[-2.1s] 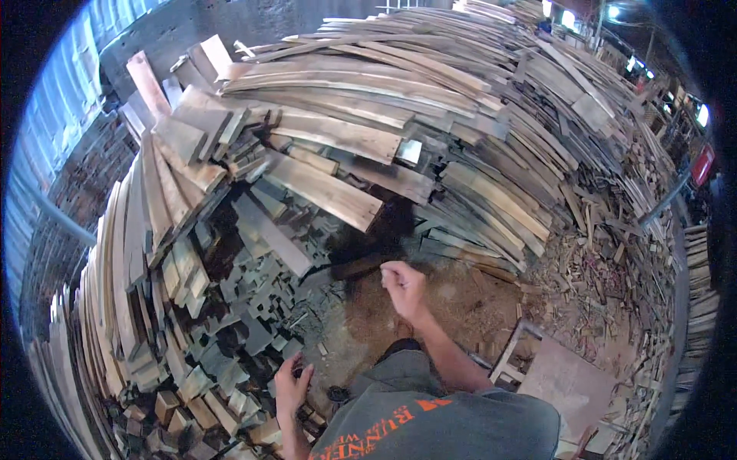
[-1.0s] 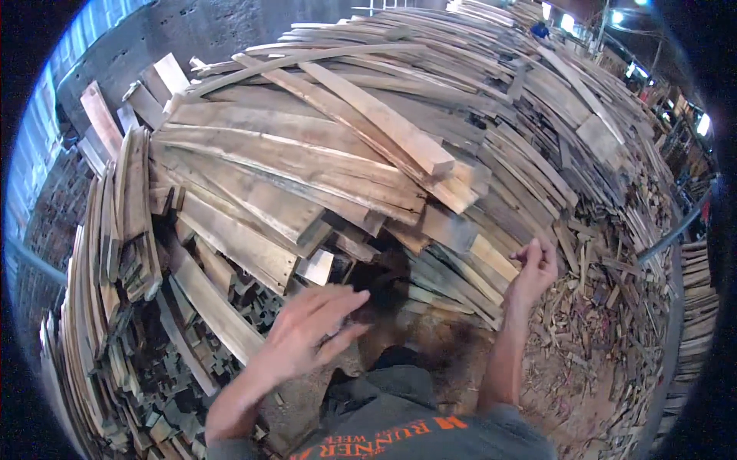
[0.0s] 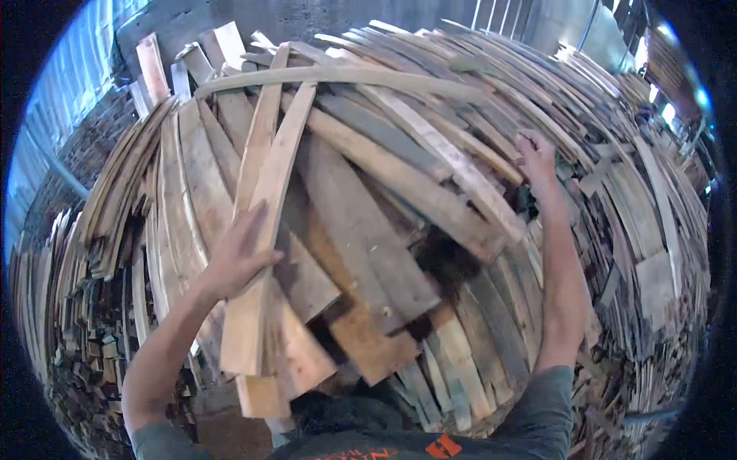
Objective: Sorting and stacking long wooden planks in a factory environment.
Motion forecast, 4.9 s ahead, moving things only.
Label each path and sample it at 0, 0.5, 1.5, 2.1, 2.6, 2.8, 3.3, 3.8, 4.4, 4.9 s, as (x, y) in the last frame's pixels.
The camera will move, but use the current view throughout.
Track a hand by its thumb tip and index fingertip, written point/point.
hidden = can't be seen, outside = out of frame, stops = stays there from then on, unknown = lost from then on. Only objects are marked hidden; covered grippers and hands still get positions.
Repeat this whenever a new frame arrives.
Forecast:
pale tan plank with nail holes: (346, 76) (346, 76) (341, 81) (325, 88) (213, 155) (190, 181) (192, 208) (205, 223) (193, 243) (154, 236)
orange-brown plank with rough edge: (258, 144) (258, 144) (258, 144) (258, 144) (258, 144) (258, 144) (258, 144) (277, 212) (354, 224) (269, 307)
light pinkish narrow plank: (271, 201) (271, 201) (271, 201) (271, 201) (271, 201) (275, 227) (297, 195) (211, 245) stops
left hand: (275, 259)/(257, 208) (276, 277)/(250, 225) (286, 266)/(260, 218) (274, 235)/(244, 194) (169, 230)/(188, 222) (139, 256)/(158, 245) (159, 273)/(171, 269) (183, 294)/(194, 283) (163, 286)/(150, 257) (226, 157)/(278, 182)
right hand: (516, 136)/(514, 131) (494, 102)/(494, 106) (487, 107)/(485, 111) (461, 129)/(462, 132) (225, 385)/(215, 347) (248, 386)/(223, 360) (377, 331)/(356, 320) (292, 403)/(276, 390) outside/(507, 438) unknown

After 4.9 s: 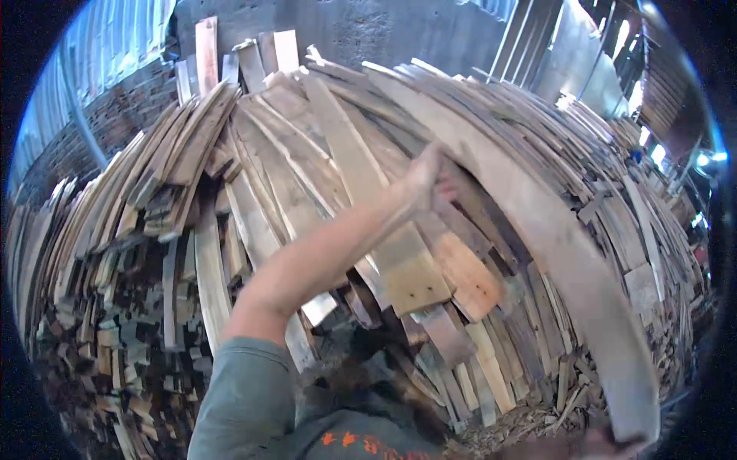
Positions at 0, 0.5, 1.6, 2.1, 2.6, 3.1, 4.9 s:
pale tan plank with nail holes: (363, 184) (363, 184) (387, 178) (391, 196) (378, 195) (327, 227) (115, 374)
orange-brown plank with rough edge: (530, 213) (473, 219) (344, 203) (344, 203) (344, 203) (344, 203) (102, 356)
left hand: (436, 138)/(444, 169) (456, 165)/(458, 172) (342, 286)/(348, 267) (376, 290)/(406, 300) (414, 268)/(414, 271) (345, 309)/(334, 307) unknown
right hand: (642, 437)/(652, 417) (580, 425)/(590, 406) (444, 280)/(453, 249) (411, 288)/(427, 256) (473, 341)/(474, 323) (427, 381)/(419, 382) (193, 240)/(184, 247)

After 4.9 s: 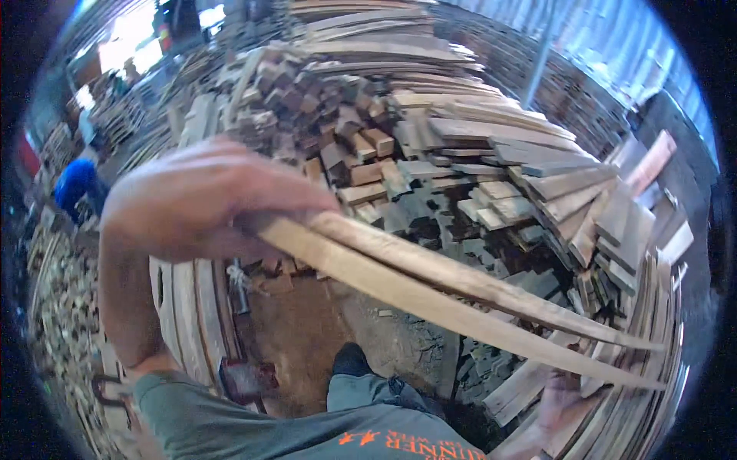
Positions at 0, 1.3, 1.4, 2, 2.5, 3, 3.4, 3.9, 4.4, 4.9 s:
pale tan plank with nail holes: (461, 316) (394, 182) (405, 163) (141, 235) (160, 295) (160, 296) (162, 277) (161, 277) (164, 284) (199, 333)
orange-brown plank with rough edge: (472, 284) (423, 179) (435, 155) (132, 222) (139, 289) (139, 285) (143, 265) (145, 265) (151, 279) (138, 301)
left hand: (274, 257)/(333, 214) (308, 216)/(313, 190) (306, 184)/(300, 155) (189, 213)/(156, 211) (164, 311)/(155, 308) (173, 334)/(159, 332) (177, 340)/(164, 340) (170, 323)/(162, 337) (159, 305)/(161, 314) (145, 306)/(152, 317)
right hand: (609, 383)/(591, 353) (497, 164)/(467, 128) (433, 135)/(419, 119) (197, 218)/(191, 211) (165, 290)/(152, 292) (156, 270)/(147, 265) (158, 208)/(162, 200) (162, 212)/(162, 212) (162, 210)/(165, 211) (166, 203)/(166, 207)

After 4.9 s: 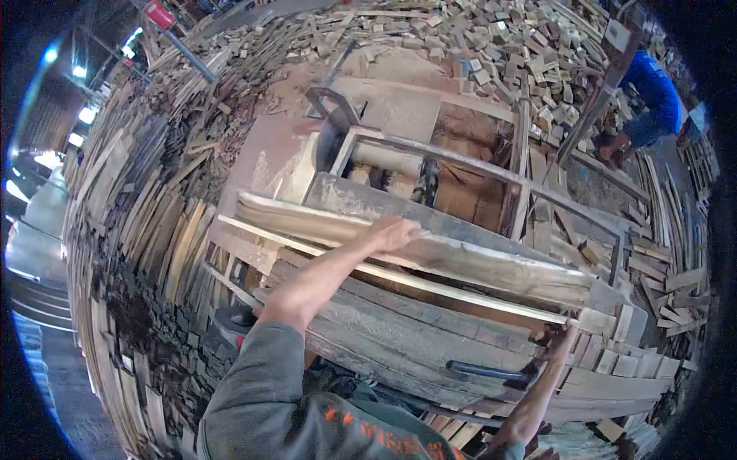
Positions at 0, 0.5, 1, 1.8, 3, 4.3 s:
pale tan plank with nail holes: (386, 274) (391, 287) (395, 268) (408, 275) (495, 320) (488, 325)
orange-brown plank with rough edge: (409, 245) (399, 267) (399, 258) (413, 263) (501, 310) (497, 309)
left hand: (424, 235)/(411, 235) (430, 269)/(424, 260) (405, 277)/(414, 253) (399, 280)/(401, 257) (507, 326)/(508, 315) (406, 305)/(412, 283)
right hand: (572, 321)/(573, 310) (590, 330)/(577, 314) (579, 315)/(575, 308) (577, 321)/(568, 316) (536, 342)/(541, 323) (509, 362)/(519, 363)

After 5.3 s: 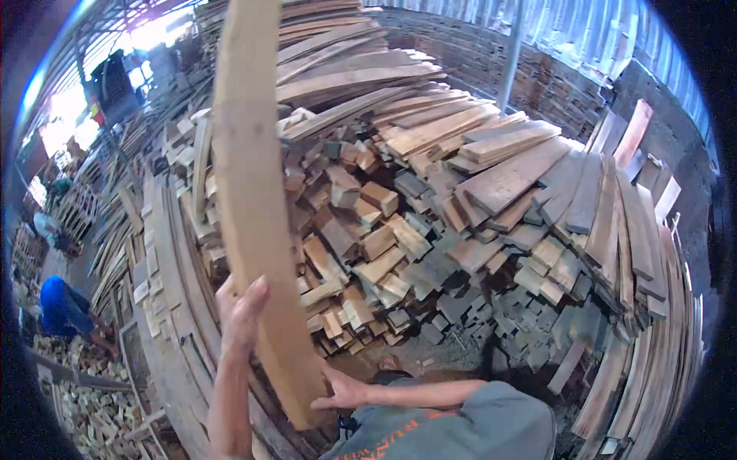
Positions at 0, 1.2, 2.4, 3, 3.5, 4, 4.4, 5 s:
gray-brown knotty plank: (340, 113) (340, 113) (345, 101) (354, 103) (413, 127) (413, 139) (399, 147) (345, 210)
left hand: (263, 282)/(260, 271) (334, 346)/(333, 346) (295, 157)/(289, 139) (286, 158)/(291, 147) (414, 189)/(404, 183) (388, 168)/(388, 184) (365, 183)/(360, 195) (260, 394)/(238, 401)
right hand: (311, 401)/(311, 349) (397, 246)/(400, 237) (454, 251)/(470, 222) (450, 255)/(468, 224) (450, 250)/(467, 221) (447, 249)/(465, 221) (447, 242)/(464, 215) (388, 195)/(366, 203)

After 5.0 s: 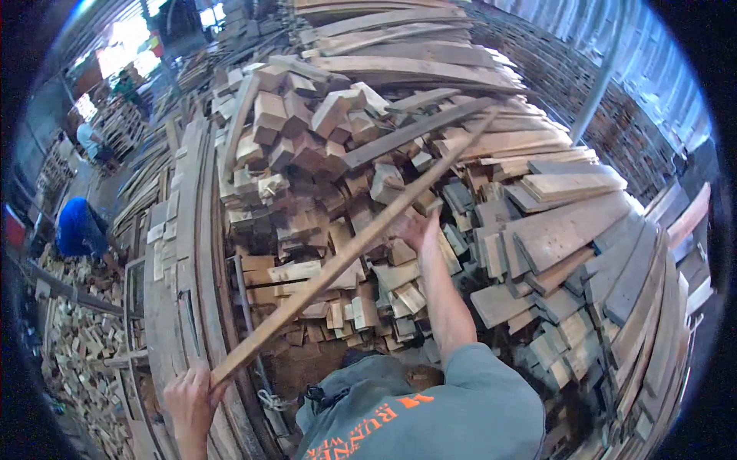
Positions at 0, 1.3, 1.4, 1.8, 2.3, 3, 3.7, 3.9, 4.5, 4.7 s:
gray-brown knotty plank: (368, 236) (80, 371) (107, 375) (127, 336) (156, 355) (161, 349) (166, 369) (165, 383) (176, 424) (175, 426)
left hand: (228, 386)/(205, 387) (120, 288)/(102, 274) (132, 328)/(124, 334) (142, 388)/(150, 396) (169, 412)/(181, 422) (176, 406)/(188, 417) (173, 385)/(187, 394) (174, 387)/(185, 396) (195, 399)/(188, 406) (195, 402)/(189, 408)
right hand: (436, 206)/(410, 207) (142, 323)/(138, 279) (154, 359)/(143, 319) (165, 385)/(137, 380) (317, 342)/(311, 328) (301, 350)/(299, 334) (308, 359)/(306, 345) (312, 353)/(310, 342) (293, 346)/(295, 338) (278, 350)/(284, 347)

